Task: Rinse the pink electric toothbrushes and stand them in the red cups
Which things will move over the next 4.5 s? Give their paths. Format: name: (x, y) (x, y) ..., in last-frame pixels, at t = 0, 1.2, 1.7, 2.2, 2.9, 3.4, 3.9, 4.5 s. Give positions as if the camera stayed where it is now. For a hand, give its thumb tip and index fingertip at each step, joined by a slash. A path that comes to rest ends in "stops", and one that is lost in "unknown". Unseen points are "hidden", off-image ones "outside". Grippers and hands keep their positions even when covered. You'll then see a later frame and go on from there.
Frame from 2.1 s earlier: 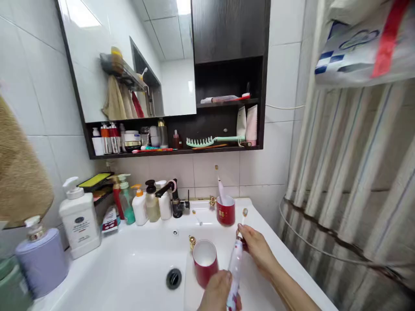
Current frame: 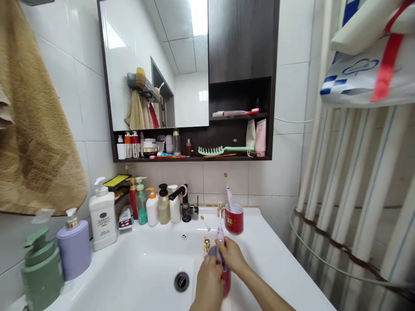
pink cartoon-print electric toothbrush: (220, 243) (257, 203) (257, 206) stops
pink and blue electric toothbrush: (230, 199) (237, 198) (222, 247) (226, 237) (241, 265) stops
red cup with gold ornament: (224, 276) (261, 226) stops
red cup with gold ornament: (234, 219) (240, 219) (225, 278) (222, 276) (219, 265) stops
white toothbrush head: (221, 216) (256, 183) stops
white toothbrush head: (226, 180) (233, 179) (216, 214) (232, 192) (248, 219) (248, 220) stops
left hand: (220, 279)/(227, 277) (238, 221)/(241, 218) (222, 279)/(228, 273) (216, 254)/(217, 251) (234, 263)/(243, 281) (238, 267)/(243, 281) (239, 268)/(243, 283) (238, 267)/(244, 286)
right hand: (218, 238)/(219, 247) (261, 200)/(258, 202) (219, 242)/(216, 237) (224, 222)/(223, 219) (244, 228)/(239, 232) (244, 228)/(240, 232) (246, 228)/(243, 232) (248, 228)/(245, 232)

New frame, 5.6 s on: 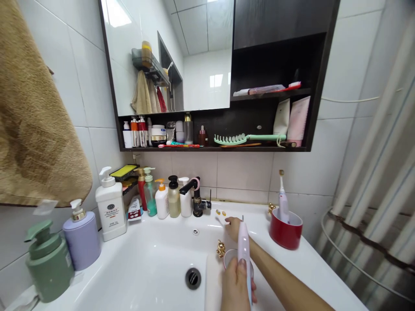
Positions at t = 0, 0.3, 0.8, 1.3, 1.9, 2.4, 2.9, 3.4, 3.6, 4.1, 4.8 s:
pink and blue electric toothbrush: (244, 261) (272, 289) (274, 293) (274, 294) (272, 291) (269, 291) (270, 292) (271, 293) (272, 294) (272, 292) (268, 288)
white toothbrush head: (220, 217) (272, 231) (280, 231) (283, 231) (286, 234) (282, 230) stops
left hand: (242, 256)/(250, 275) (271, 288)/(273, 308) (274, 295)/outside (275, 295)/outside (275, 293)/(272, 309) (271, 292)/(267, 304) (271, 292)/(270, 306) (271, 292)/(274, 309) (269, 288)/(276, 310) (265, 283)/(275, 308) (267, 283)/(269, 301)

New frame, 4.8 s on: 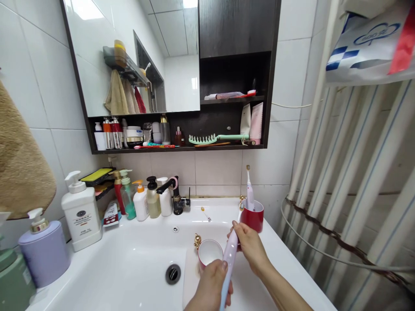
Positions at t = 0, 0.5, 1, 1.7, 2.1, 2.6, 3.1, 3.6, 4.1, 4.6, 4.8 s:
pink cartoon-print electric toothbrush: (250, 196) (250, 196) (250, 196) (250, 196) (250, 196) (250, 196) (250, 196) (252, 197) (233, 236) (205, 232) (202, 231)
pink and blue electric toothbrush: (228, 265) (214, 238) (214, 236) (221, 188) (226, 187) (223, 190) stops
red cup with gold ornament: (253, 216) (253, 216) (253, 216) (253, 216) (253, 216) (253, 216) (253, 216) (252, 218) (224, 261) (202, 270) (204, 269)
red cup with gold ornament: (210, 256) (210, 256) (219, 276) (235, 204) (235, 206) (229, 210) stops
white toothbrush head: (248, 173) (248, 173) (248, 173) (248, 173) (248, 173) (248, 173) (248, 173) (248, 173) (238, 201) (207, 205) (205, 202)
white toothbrush head: (240, 214) (235, 197) (211, 207) (214, 169) (221, 169) stops
left hand: (226, 261)/(230, 276) (211, 255)/(212, 244) (214, 275)/(218, 272) (235, 210)/(232, 205) (234, 206)/(233, 201) (241, 211)/(214, 181) (209, 196)/(227, 230) (223, 245)/(226, 264) (214, 247)/(212, 240) (206, 241)/(204, 227) (203, 231)/(201, 221)
right hand: (232, 224)/(232, 233) (216, 231)/(217, 231) (212, 233)/(212, 239) (235, 216)/(235, 205) (236, 216)/(235, 204) (240, 207)/(249, 181) (244, 205)/(243, 235) (253, 216)/(253, 213) (228, 264)/(224, 259) (204, 263)/(198, 257) (209, 259)/(206, 251)

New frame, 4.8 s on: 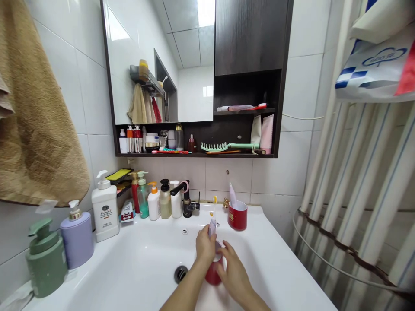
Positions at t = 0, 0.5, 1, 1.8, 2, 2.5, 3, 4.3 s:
pink cartoon-print electric toothbrush: (212, 233) (242, 276) (240, 271) (246, 273) stops
red cup with gold ornament: (214, 268) (212, 258) stops
white toothbrush head: (215, 206) (245, 220) (246, 223) (247, 224) stops
left hand: (213, 233)/(211, 224) (237, 254)/(238, 253) (237, 259)/(241, 276) (238, 260)/(246, 279) (237, 259)/(246, 278) (235, 260)/(246, 278) (233, 256)/(250, 283) (233, 257)/(249, 283)
right hand: (219, 260)/(215, 252) (245, 229)/(236, 229) (244, 230)/(239, 232) (245, 230)/(241, 231) (245, 230)/(241, 232) (246, 229)/(241, 234) (246, 230)/(243, 235) (247, 229)/(244, 233)

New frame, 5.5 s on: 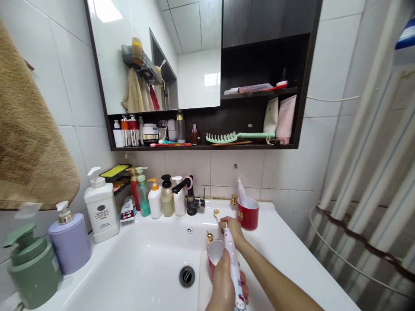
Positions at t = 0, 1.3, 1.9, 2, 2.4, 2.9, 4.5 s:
pink cartoon-print electric toothbrush: (234, 268) (269, 301) (265, 296) (264, 295) (262, 294) (262, 294) (226, 244)
white toothbrush head: (220, 215) (275, 233) (269, 232) (268, 232) (267, 231) (268, 231) (228, 211)
left hand: (222, 245)/(239, 267) (257, 280)/(273, 309) (250, 271)/(274, 306) (249, 270)/(272, 304) (246, 268)/(270, 300) (253, 272)/(265, 294) unknown
right hand: (220, 224)/(218, 223) (267, 237)/(274, 249) (263, 238)/(261, 248) (263, 240)/(260, 250) (262, 241)/(259, 252) (262, 238)/(258, 251) (227, 232)/(225, 232)

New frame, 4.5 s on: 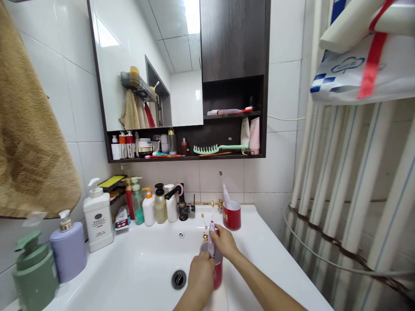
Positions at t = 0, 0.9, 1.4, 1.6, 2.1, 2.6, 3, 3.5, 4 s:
pink cartoon-print electric toothbrush: (211, 241) (254, 202) (248, 200) stops
pink and blue electric toothbrush: (226, 195) (226, 195) (231, 203) (227, 223) (220, 244) (229, 275) (232, 281) (234, 278) (235, 276)
red cup with gold ornament: hidden (261, 226) (251, 221) stops
red cup with gold ornament: (231, 216) (231, 216) (233, 225) (225, 242) (214, 275) (211, 263) stops
white toothbrush head: (213, 212) (253, 181) (246, 180) stops
white toothbrush head: (222, 178) (222, 178) (230, 182) (229, 195) (234, 203) (235, 215) (241, 221) (243, 220) (245, 221)
right hand: (212, 230)/(210, 231) (264, 211)/(258, 207) (254, 211)/(250, 203) (231, 221)/(231, 213) (221, 227)/(221, 223) (233, 230)/(228, 229) (238, 228)/(236, 232) (240, 228)/(237, 231) (241, 226)/(239, 230)

